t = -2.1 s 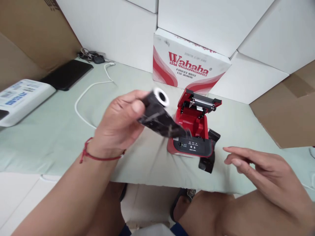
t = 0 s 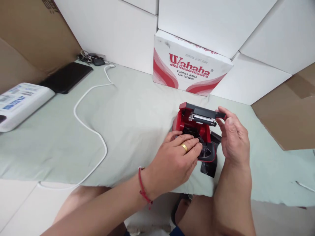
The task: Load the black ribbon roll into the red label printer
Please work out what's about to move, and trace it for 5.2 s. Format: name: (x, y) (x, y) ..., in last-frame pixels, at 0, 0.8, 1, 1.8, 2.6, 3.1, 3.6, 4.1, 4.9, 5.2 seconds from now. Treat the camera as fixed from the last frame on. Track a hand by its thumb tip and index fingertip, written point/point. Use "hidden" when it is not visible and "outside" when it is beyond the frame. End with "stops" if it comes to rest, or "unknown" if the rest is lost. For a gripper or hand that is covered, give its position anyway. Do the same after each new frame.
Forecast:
black ribbon roll: (213, 152) (213, 152) (213, 152) (213, 152) (213, 152) (213, 152) (213, 152) (215, 147) (213, 144) (196, 137)
black ribbon roll with crinkled tail: (198, 144) (197, 139) (197, 139) (197, 145) (198, 176) (162, 179) (153, 149) (148, 155) (146, 152) (146, 152)
left hand: (197, 153)/(203, 147) (182, 135)/(192, 122) (177, 134)/(187, 126) (182, 138)/(173, 105) (168, 112)/(171, 132) (173, 131)/(173, 147) (162, 139)/(161, 137) (160, 128)/(159, 123) (175, 156)/(190, 146) (190, 170)/(201, 167)
right hand: (226, 118)/(219, 107) (216, 149)/(205, 138) (216, 149)/(205, 141) (210, 149)/(201, 149) (198, 170)/(186, 160) (186, 188)/(163, 184) (260, 141)/(251, 130) (214, 140)/(208, 133) (217, 144)/(209, 129) (195, 131)/(188, 125)

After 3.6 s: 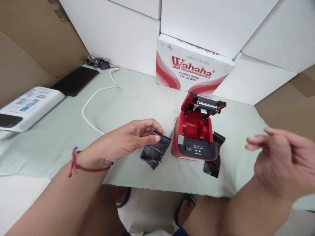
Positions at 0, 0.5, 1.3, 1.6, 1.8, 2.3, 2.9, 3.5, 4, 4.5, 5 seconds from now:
black ribbon roll: (217, 149) (218, 148) (216, 143) (199, 137) (197, 138) (196, 141) (206, 146) (206, 146) (200, 150) (196, 139) (218, 134)
black ribbon roll with crinkled tail: (157, 148) (152, 154) (150, 151) stops
left hand: (166, 139)/(164, 137) (163, 129)/(162, 123) (177, 156)/(193, 145) (193, 169)/(203, 166) (196, 168)/(204, 167) (204, 171)/(212, 168) (179, 135)/(191, 122) (182, 135)/(183, 117) (179, 141)/(179, 119) (181, 140)/(180, 121) (169, 128)/(166, 125)
right hand: (263, 140)/(253, 130) (217, 140)/(211, 134) (219, 144)/(211, 129) (198, 131)/(191, 125) (194, 130)/(187, 126) (224, 104)/(219, 95) (215, 143)/(203, 134) (209, 154)/(205, 134) (216, 154)/(205, 154) (215, 151)/(202, 147) (269, 126)/(268, 129)

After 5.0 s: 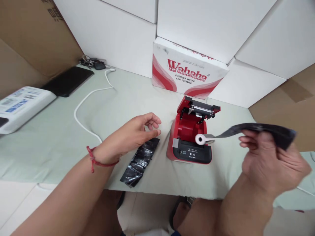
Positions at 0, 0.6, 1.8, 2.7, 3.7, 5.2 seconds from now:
black ribbon roll: (212, 138) (216, 146) (209, 171) stops
black ribbon roll with crinkled tail: (143, 158) (146, 154) (195, 141) (194, 141) (193, 142) (195, 131)
left hand: (163, 131)/(161, 127) (152, 143)/(153, 138) (172, 144)/(191, 134) (190, 157)/(197, 156) (175, 139)/(189, 126) (180, 142)/(176, 114)
right hand: (258, 130)/(258, 133) (227, 167)/(220, 159) (198, 134)/(193, 125) (200, 128)/(195, 127) (210, 145)/(200, 139) (203, 136)/(200, 135)

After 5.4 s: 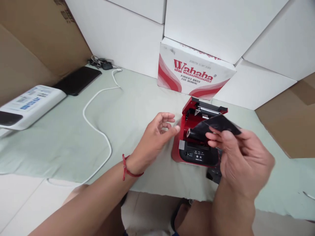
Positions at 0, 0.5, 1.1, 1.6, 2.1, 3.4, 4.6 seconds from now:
black ribbon roll: (214, 174) (214, 174) (217, 151) (218, 152) (203, 141) (197, 141) (198, 139)
black ribbon roll with crinkled tail: (207, 129) (159, 167) (152, 154) (149, 152) stops
left hand: (180, 126)/(175, 118) (181, 139)/(177, 130) (161, 134)/(159, 130) (176, 131)/(179, 126) (188, 175)/(207, 167) (196, 171)/(207, 169) (200, 174)/(210, 170)
right hand: (223, 130)/(221, 131) (174, 184)/(154, 188) (223, 144)/(220, 139) (222, 149)/(217, 141) (208, 138)/(200, 126) (201, 133)/(196, 122) (199, 134)/(192, 128)

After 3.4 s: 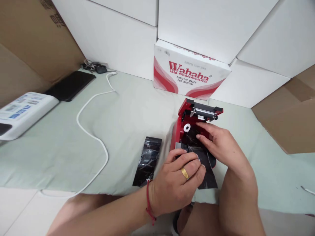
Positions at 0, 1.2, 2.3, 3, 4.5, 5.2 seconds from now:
red label printer with hinged lid: (192, 127) (192, 127) (192, 127) (193, 140) (193, 131) (193, 131)
black ribbon roll: (195, 142) (196, 140) (193, 147) (199, 152) (196, 135) (222, 145)
left hand: (194, 174)/(205, 171) (199, 176)/(208, 172) (199, 180)/(207, 177) (177, 144)/(188, 127) (175, 131)/(174, 122) (148, 147)/(152, 142)
right hand: (198, 133)/(193, 123) (196, 134)/(189, 129) (227, 105)/(226, 96) (216, 151)/(201, 142) (208, 137)/(204, 134) (232, 160)/(225, 152)

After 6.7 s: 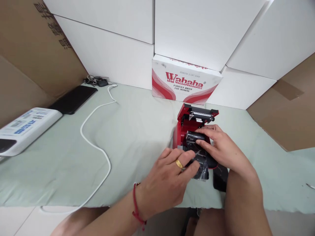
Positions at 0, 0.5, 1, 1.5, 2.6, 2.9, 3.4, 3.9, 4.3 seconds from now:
red label printer with hinged lid: (192, 131) (192, 131) (193, 133) (197, 142) (194, 142) (193, 142) (195, 136) stops
black ribbon roll: (220, 178) (220, 178) (220, 178) (220, 178) (220, 178) (220, 178) (220, 178) (220, 178) (221, 157)
black ribbon roll with crinkled tail: (197, 146) (197, 150) (198, 151) (203, 148) (198, 154) (196, 156) (201, 136) (149, 134) (155, 164)
left hand: (184, 171)/(198, 165) (193, 169)/(202, 167) (195, 170)/(205, 166) (180, 157)/(197, 144) (182, 147)/(174, 120) (181, 147)/(174, 118) (187, 147)/(178, 122) (152, 140)/(158, 135) (147, 149)/(156, 149)
right hand: (197, 139)/(192, 132) (200, 135)/(194, 133) (219, 122)/(217, 109) (218, 148)/(206, 141) (211, 157)/(201, 157) (208, 159)/(197, 160) (220, 138)/(219, 134) (238, 137)/(235, 133) (221, 148)/(215, 143)

